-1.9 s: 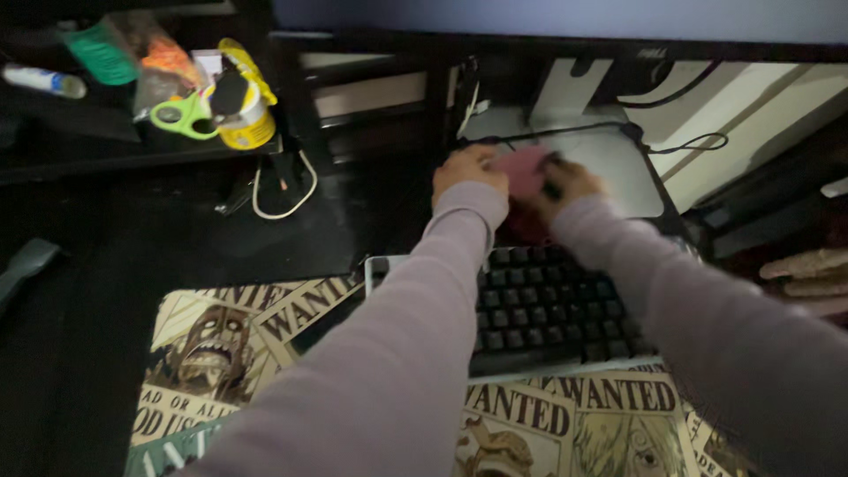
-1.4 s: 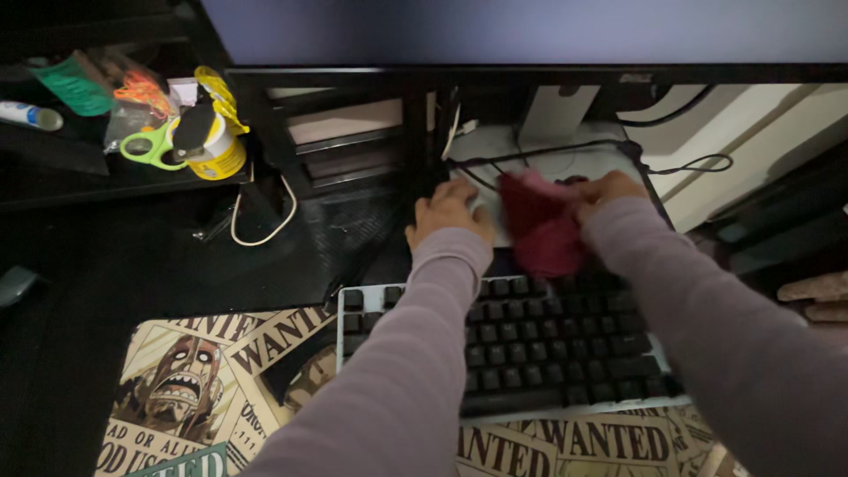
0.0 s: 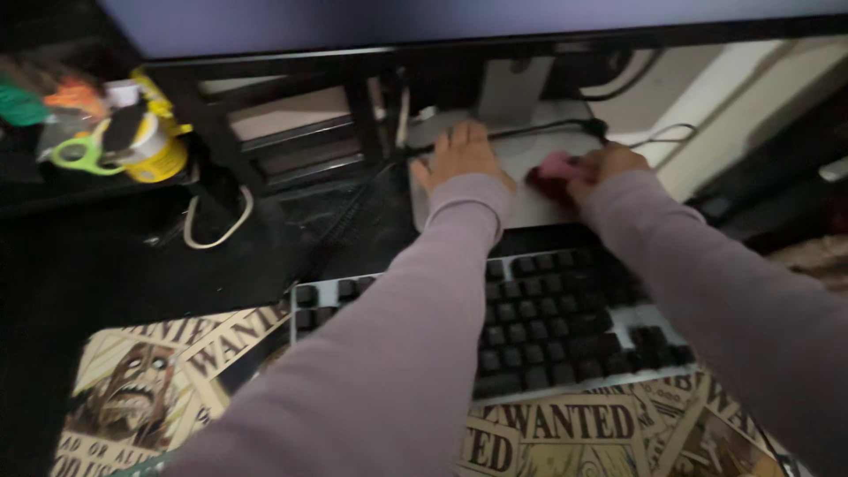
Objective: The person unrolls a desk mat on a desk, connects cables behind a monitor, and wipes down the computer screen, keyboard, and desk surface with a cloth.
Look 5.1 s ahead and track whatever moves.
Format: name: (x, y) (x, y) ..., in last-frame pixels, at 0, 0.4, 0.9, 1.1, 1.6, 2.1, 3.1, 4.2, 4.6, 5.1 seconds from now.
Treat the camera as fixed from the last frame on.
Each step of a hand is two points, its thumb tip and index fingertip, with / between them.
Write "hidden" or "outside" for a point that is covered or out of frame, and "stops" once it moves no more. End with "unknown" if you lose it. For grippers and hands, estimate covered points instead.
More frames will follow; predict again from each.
pink and red cloth: (559, 176) (559, 144) (542, 108) (545, 115) (574, 122) (543, 102) (635, 216) (598, 362) (591, 303) (591, 299)
black mechanical keyboard: (493, 331) (493, 331) (493, 331) (493, 331) (493, 331) (493, 331) (493, 331) (479, 318) (459, 330) (468, 332)
black cable with strap: (543, 127) (536, 124) (528, 102) (535, 97) (533, 106) (526, 103) (552, 175) (534, 150) stops
left hand: (501, 179)/(479, 124) (516, 125)/(511, 114) (528, 108)/(518, 104) (532, 108)/(524, 100) (533, 117)/(519, 115) (516, 120)/(514, 109) (506, 154)/(497, 127) (377, 272)/(381, 267) (477, 347)/(465, 279) (514, 437)/(487, 285)
right hand: (581, 183)/(588, 166) (580, 161)/(587, 125) (536, 138)/(529, 117) (553, 135)/(540, 108) (547, 136)/(543, 117) (540, 114)/(540, 100) (622, 226)/(639, 229) (583, 339)/(627, 323) (601, 295)/(621, 265) (601, 288)/(626, 297)

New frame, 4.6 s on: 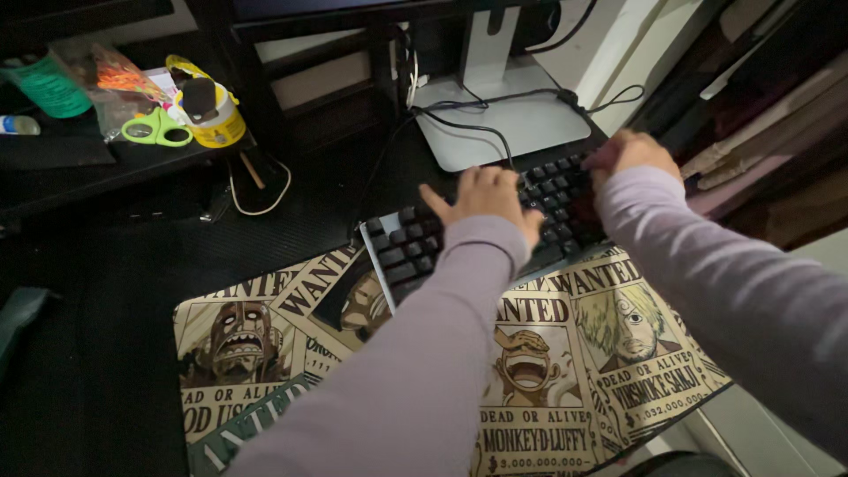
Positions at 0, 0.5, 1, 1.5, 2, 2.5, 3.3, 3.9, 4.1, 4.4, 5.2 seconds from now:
pink and red cloth: (596, 179) (591, 183) (565, 193) (473, 202) (432, 262) (491, 196) (395, 212) (395, 286) (404, 281) (515, 295) (613, 225)
left hand: (539, 214)/(511, 175) (581, 267)/(531, 173) (470, 211)/(433, 178) (360, 199)/(371, 195) (334, 206)/(360, 199) (288, 219)/(342, 202) (282, 218)/(342, 208) (285, 218)/(340, 209) (329, 213)/(355, 207) (402, 248)/(382, 216) (540, 245)/(534, 186)
right hand: (603, 169)/(611, 145) (597, 171)/(615, 174) (563, 199)/(574, 180) (474, 212)/(466, 202) (416, 280)/(389, 245) (490, 211)/(484, 193) (394, 234)/(379, 210) (408, 313)/(391, 295) (420, 323)/(402, 285) (510, 274)/(537, 270) (628, 228)/(664, 223)

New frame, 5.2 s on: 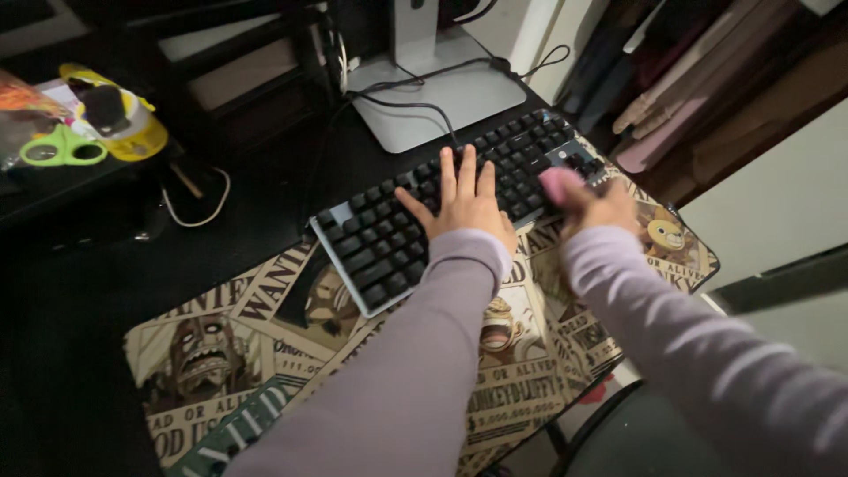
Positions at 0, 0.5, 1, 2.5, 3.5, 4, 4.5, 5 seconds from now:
pink and red cloth: (563, 192) (534, 203) (583, 231) (533, 123) (429, 172) (415, 246) (374, 235) (357, 257)
left hand: (497, 221)/(483, 165) (506, 201)/(491, 160) (518, 201)/(491, 160) (506, 170)/(473, 128) (325, 184)/(319, 178) (314, 221)/(317, 214) (338, 253)/(313, 232) (315, 255)/(321, 233)
right hand: (576, 194)/(608, 184) (552, 213)/(534, 196) (605, 210)/(590, 204) (530, 131)/(526, 99) (440, 210)/(419, 173) (413, 218)/(402, 194) (350, 204)/(357, 196) (342, 303)/(344, 281)

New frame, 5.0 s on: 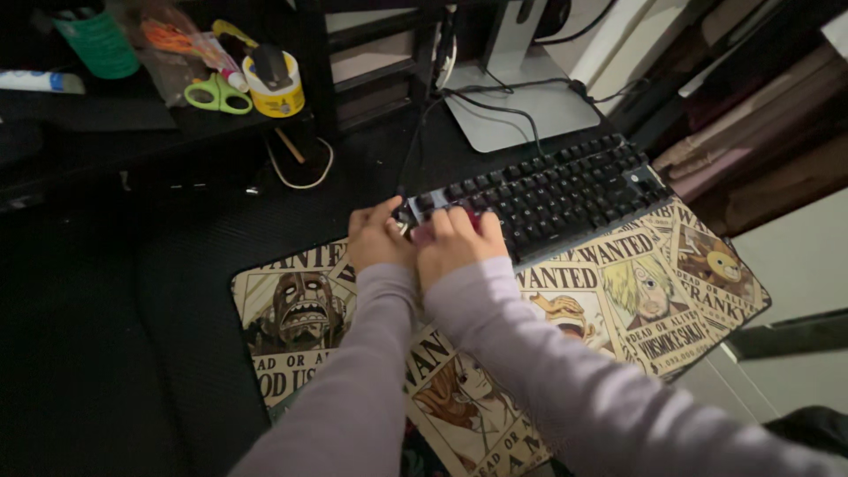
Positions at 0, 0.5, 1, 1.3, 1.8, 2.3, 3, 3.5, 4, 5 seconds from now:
pink and red cloth: (448, 225) (475, 275) (536, 269) (603, 245) (675, 211) (637, 147) (625, 149) (570, 136) (634, 186) (593, 109)
black mechanical keyboard: (541, 209) (541, 209) (541, 209) (541, 209) (541, 209) (541, 209) (541, 209) (541, 209) (541, 209) (517, 101)
left hand: (389, 222)/(397, 204) (425, 220)/(406, 219) (457, 226)/(425, 190) (577, 235)/(558, 176) (628, 218)/(595, 132) (632, 202)/(585, 114) (633, 205)/(575, 114) (619, 214)/(540, 125) (465, 164)/(412, 149) (432, 57)/(365, 76)
right hand: (429, 265)/(430, 246) (467, 319)/(452, 292) (544, 274)/(531, 263) (621, 245)/(598, 233) (690, 189)/(677, 167) (650, 153)/(635, 138) (621, 138)/(624, 128) (563, 144)/(561, 131) (624, 149)/(613, 146) (596, 113)/(598, 105)

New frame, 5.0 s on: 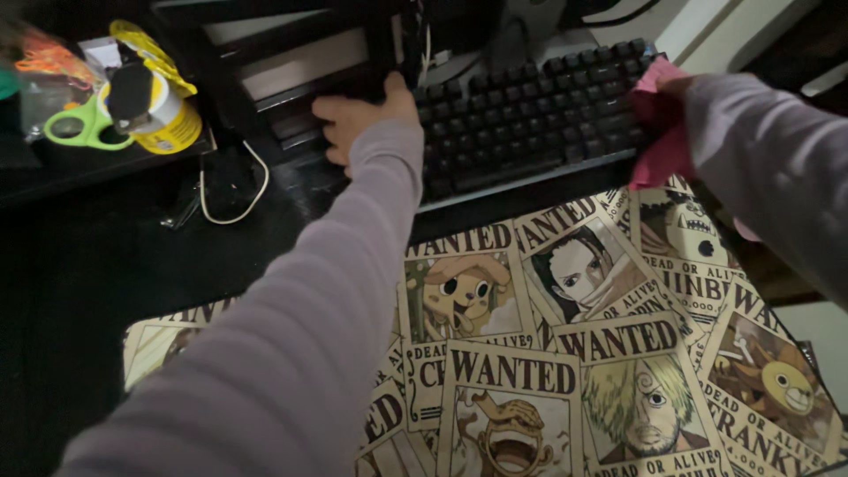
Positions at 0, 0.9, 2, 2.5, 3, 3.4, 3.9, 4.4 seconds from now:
pink and red cloth: (660, 122) (687, 219) (449, 133) (657, 121) (454, 128) (676, 109) (645, 89) (672, 80)
black mechanical keyboard: (527, 126) (524, 194) (527, 248) stops
black cable with strap: (464, 69) (464, 69) (544, 88) (551, 95) (545, 79) (567, 80) (596, 118) (614, 136)
left hand: (400, 78)/(321, 104) (344, 125)/(320, 170) (438, 160)/(422, 165) (466, 141)/(448, 106) (473, 156)/(455, 165) (528, 103)/(534, 79) (569, 116)/(586, 110) (591, 128)/(583, 130)
right hand: (663, 129)/(670, 117) (661, 170)/(689, 151) (464, 151)/(460, 138) (652, 118)/(663, 125) (479, 153)/(465, 141) (623, 110)/(619, 85) (622, 90)/(634, 70) (643, 59)/(653, 37)

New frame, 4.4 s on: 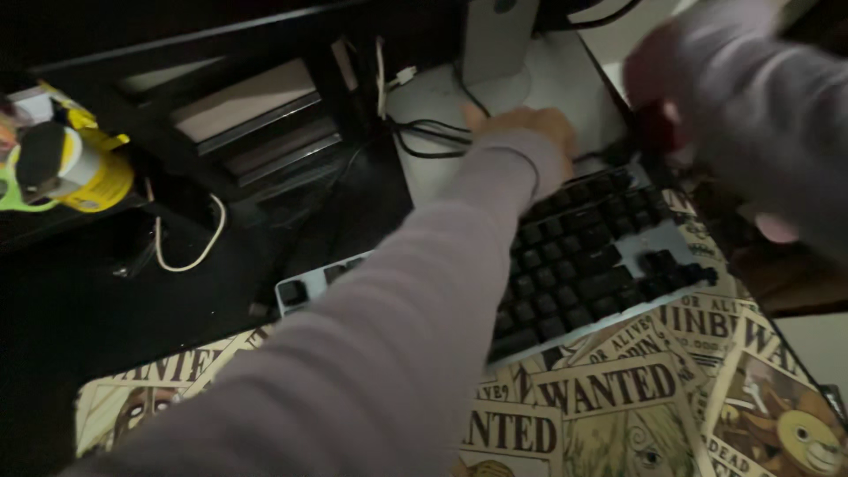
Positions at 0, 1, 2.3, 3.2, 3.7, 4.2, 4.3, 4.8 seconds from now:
pink and red cloth: (652, 93) (687, 155) (662, 197) (688, 101) (633, 199) (423, 263) (450, 239) (719, 240)
black mechanical keyboard: (510, 276) (510, 276) (481, 294) (510, 156) (499, 163) (512, 121) (514, 134) (506, 162)
black cable with strap: (590, 156) (585, 165) (494, 49) stops
left hand: (554, 164)/(549, 162) (563, 171)/(582, 165) (314, 273)/(263, 304) (346, 129)/(329, 162) (412, 254)/(316, 225) (395, 173)/(376, 141) (361, 151)/(377, 171) (341, 185)/(366, 195)
right hand: (620, 71)/(631, 46) (724, 122)/(729, 100) (669, 215)/(694, 207) (662, 140)/(681, 136) (746, 130)/(723, 147) (392, 327)/(351, 285) (415, 283)/(430, 254) (699, 197)/(696, 184)

